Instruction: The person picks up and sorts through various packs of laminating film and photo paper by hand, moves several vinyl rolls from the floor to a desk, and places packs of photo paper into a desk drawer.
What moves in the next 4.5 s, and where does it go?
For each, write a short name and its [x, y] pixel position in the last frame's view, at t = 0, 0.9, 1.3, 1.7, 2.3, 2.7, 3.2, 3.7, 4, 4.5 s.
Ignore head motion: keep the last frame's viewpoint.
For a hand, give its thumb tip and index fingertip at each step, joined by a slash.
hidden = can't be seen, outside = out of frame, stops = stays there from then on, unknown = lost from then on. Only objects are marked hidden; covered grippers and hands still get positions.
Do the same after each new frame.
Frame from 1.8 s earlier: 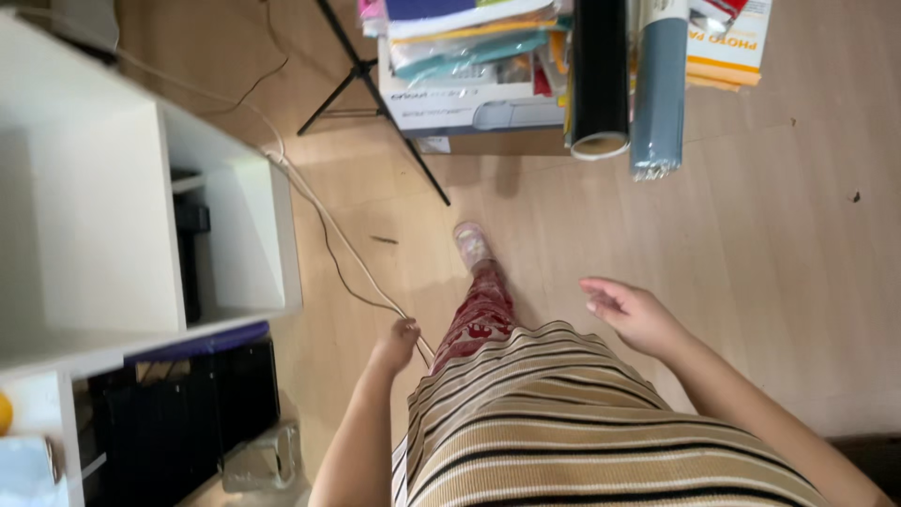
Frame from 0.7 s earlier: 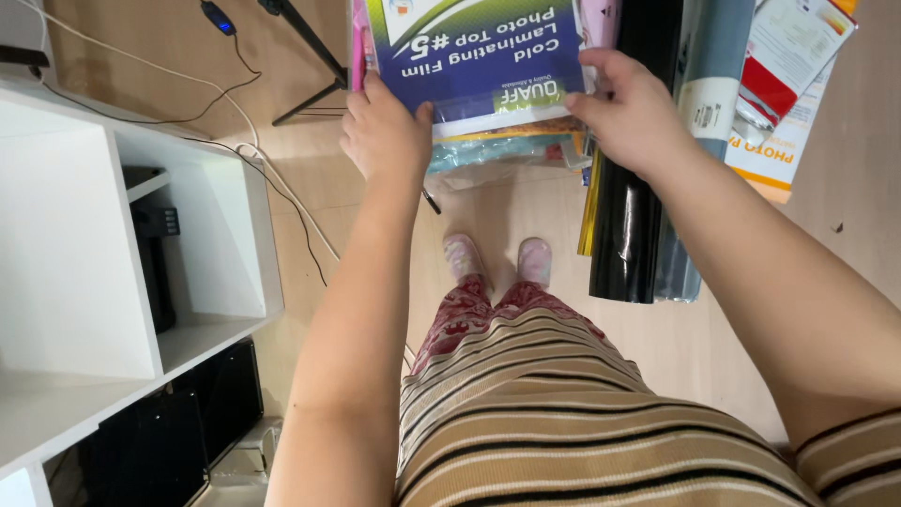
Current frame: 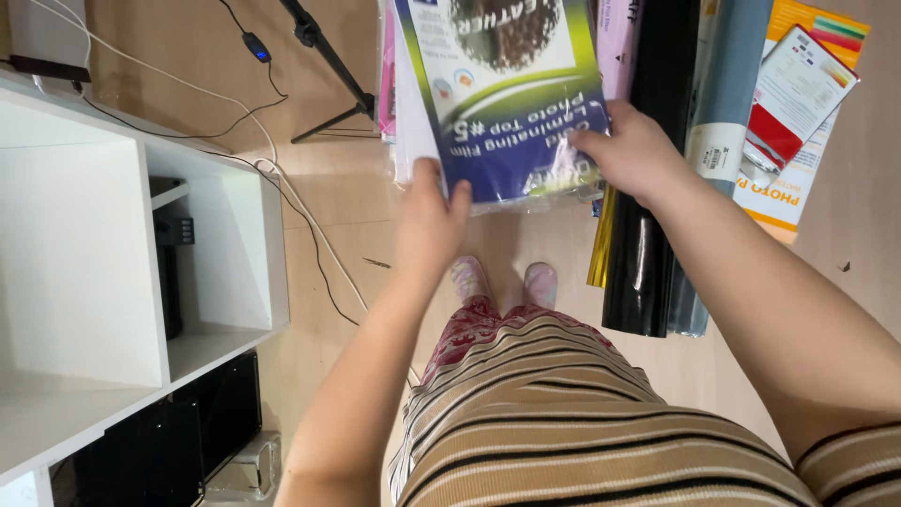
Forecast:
blue Leather laminating film pack #5: [507, 82] [632, 191] [655, 220] [645, 219] [708, 221] [741, 199] hidden hidden hidden hidden
clear pack of white sheets with a black triangle: [414, 120] [414, 120] [485, 63] [457, 63] [590, 212] [604, 192] [612, 299] outside outside outside
left hand: [464, 193]/[442, 183] [454, 198]/[455, 180] [444, 112]/[396, 96] [396, 98]/[382, 74] [490, 244]/[485, 205] [486, 217]/[481, 176] [499, 291]/[486, 233] [510, 444]/[524, 420] outside outside
right hand: [571, 141]/[587, 122] [700, 260]/[690, 226] [708, 294]/[700, 261] [701, 289]/[696, 250] [685, 291]/[673, 256] [695, 279]/[670, 263] [659, 290]/[646, 259] [686, 407]/[653, 368] [628, 444]/[599, 407] outside

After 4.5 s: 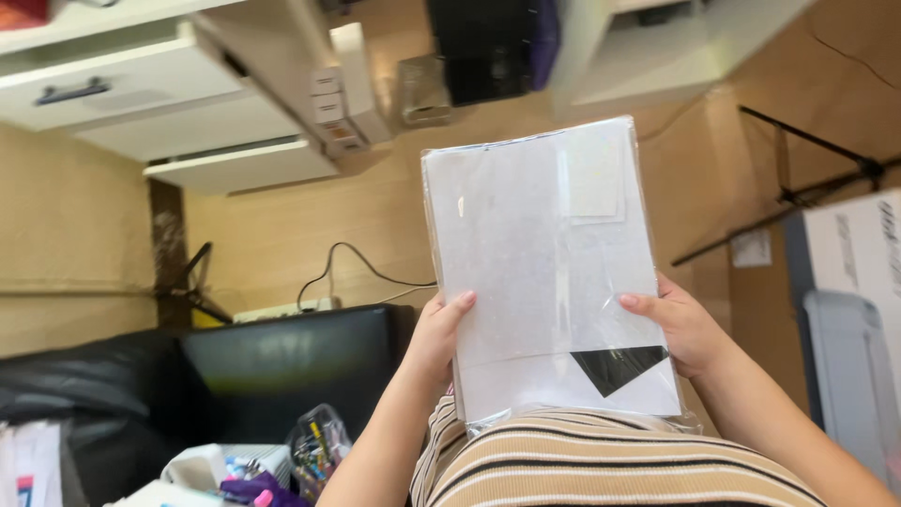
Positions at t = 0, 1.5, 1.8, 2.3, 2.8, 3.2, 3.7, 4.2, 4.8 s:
blue Leather laminating film pack #5: hidden hidden hidden hidden hidden [91, 18] outside outside outside
clear pack of white sheets with a black triangle: [546, 275] [297, 51] [267, 18] outside outside outside outside outside outside
left hand: [483, 298]/[485, 300] [268, 135]/[291, 133] [232, 92]/[261, 101] [59, 63]/[107, 88] [47, 22]/[76, 19] [85, 22]/[91, 24] outside outside outside
right hand: [615, 305]/[612, 284] [385, 27]/[366, 21] outside/[353, 6] [213, 1]/outside outside outside outside outside outside

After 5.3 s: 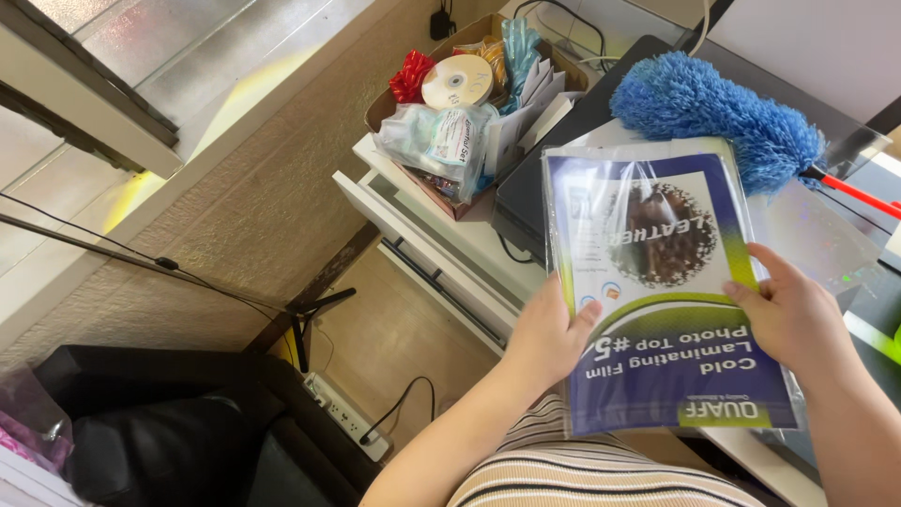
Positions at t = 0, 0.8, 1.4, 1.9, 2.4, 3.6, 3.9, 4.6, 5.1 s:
blue Leather laminating film pack #5: [662, 289] [553, 303] [447, 331] [505, 300] [535, 285] [585, 327] stops
clear pack of white sheets with a black triangle: [641, 149] [531, 158] [372, 204] [465, 161] [493, 152] hidden hidden hidden hidden
blue fluffy duster with red handle: [725, 120] [725, 120] [725, 120] [725, 120] [725, 120] [716, 128] [765, 161] outside outside
loose holographic film sheets: [809, 237] [809, 237] [735, 229] [686, 179] [687, 224] [687, 224] [687, 224] [689, 247] [608, 267]
left hand: [600, 309]/[591, 286] [513, 346]/[496, 300] [416, 394]/[397, 350] [453, 343]/[442, 306] [481, 328]/[468, 295] [557, 300]/[544, 266] [549, 254]/[521, 223] [544, 203]/[521, 194] [466, 242]/[447, 234]
right hand: [730, 288]/[749, 253] [741, 230]/[778, 192] [679, 277]/[672, 245] [742, 250]/[731, 213] [684, 290]/[685, 226] [826, 200]/[830, 185] unknown

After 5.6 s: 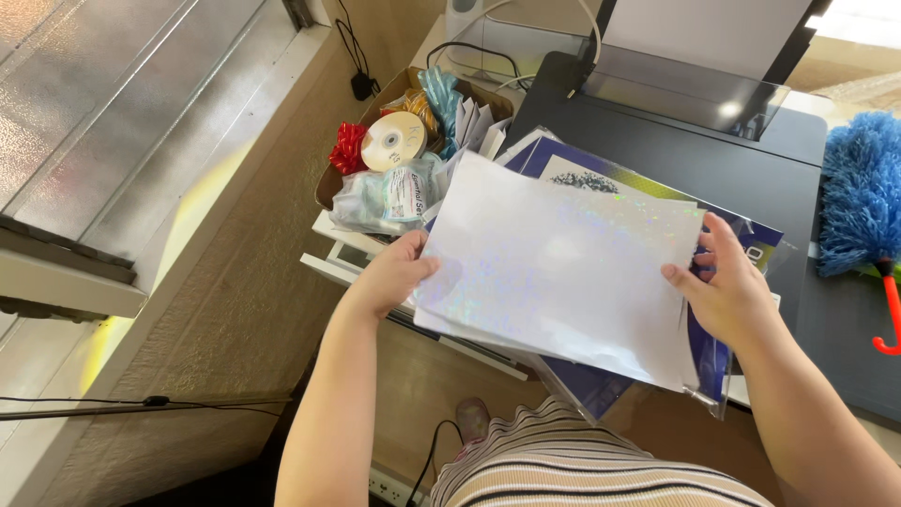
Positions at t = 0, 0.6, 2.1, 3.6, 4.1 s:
loose holographic film sheets: [563, 270] [573, 225] [770, 191] [742, 396] [741, 420]
blue Broken Glass laminating film pack #7: [626, 190] [626, 190] [589, 263] [515, 185] [516, 189]
left hand: [437, 271]/[443, 265] [446, 218]/[445, 189] [499, 227]/[490, 208] [570, 307]/[581, 255] [541, 282]/[581, 283]
right hand: [670, 276]/[710, 225] [688, 232]/[697, 200] [823, 280]/[841, 261] [831, 434]/[819, 419] [839, 454]/[829, 432]

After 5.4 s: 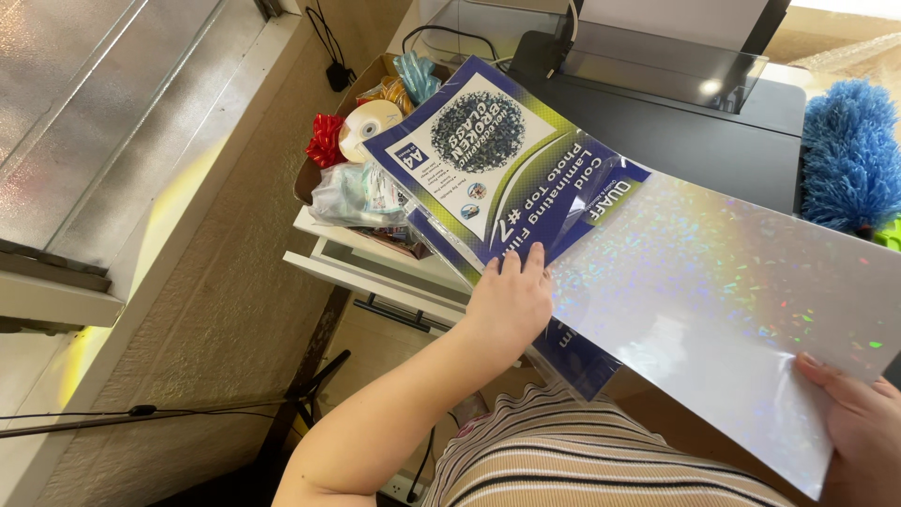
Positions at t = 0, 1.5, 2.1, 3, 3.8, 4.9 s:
blue Broken Glass laminating film pack #7: [507, 172] [535, 198] [535, 200] [525, 214] [528, 213] [521, 225]
left hand: [537, 303]/[547, 275] [630, 284]/[661, 230] [615, 274]/[611, 271] [586, 298]/[586, 300] [574, 343]/[569, 354] [545, 368]/[543, 372]
right hand: [797, 364]/[806, 364] [623, 288]/[620, 283] [640, 291]/[633, 273] [606, 318]/[614, 327] [630, 309]/[621, 309] [652, 260]/[637, 263]

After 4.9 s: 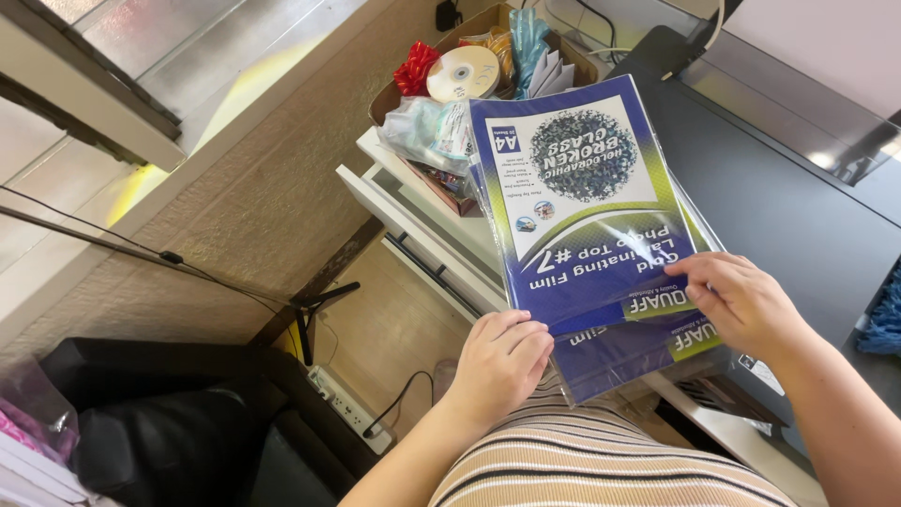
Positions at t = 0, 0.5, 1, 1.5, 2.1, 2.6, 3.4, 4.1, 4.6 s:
blue Broken Glass laminating film pack #7: [580, 208] [588, 202] [592, 200] [597, 200] [597, 203] [601, 212] stops
left hand: [552, 349]/[548, 351] [628, 354]/[588, 316] [622, 284]/[630, 258] [641, 296]/[642, 303] [645, 360]/[643, 310] [597, 363]/[620, 345] [641, 341]/[650, 333] [637, 335]/[641, 338] [651, 345]/[647, 360]
right hand: [697, 291]/[679, 289] [667, 281]/[662, 276] [688, 300]/[680, 296] [688, 294]/[691, 290] [709, 322]/[704, 312] [723, 349]/[693, 337] [683, 352]/[696, 334] [686, 348]/[699, 338] [671, 342]/[691, 330]

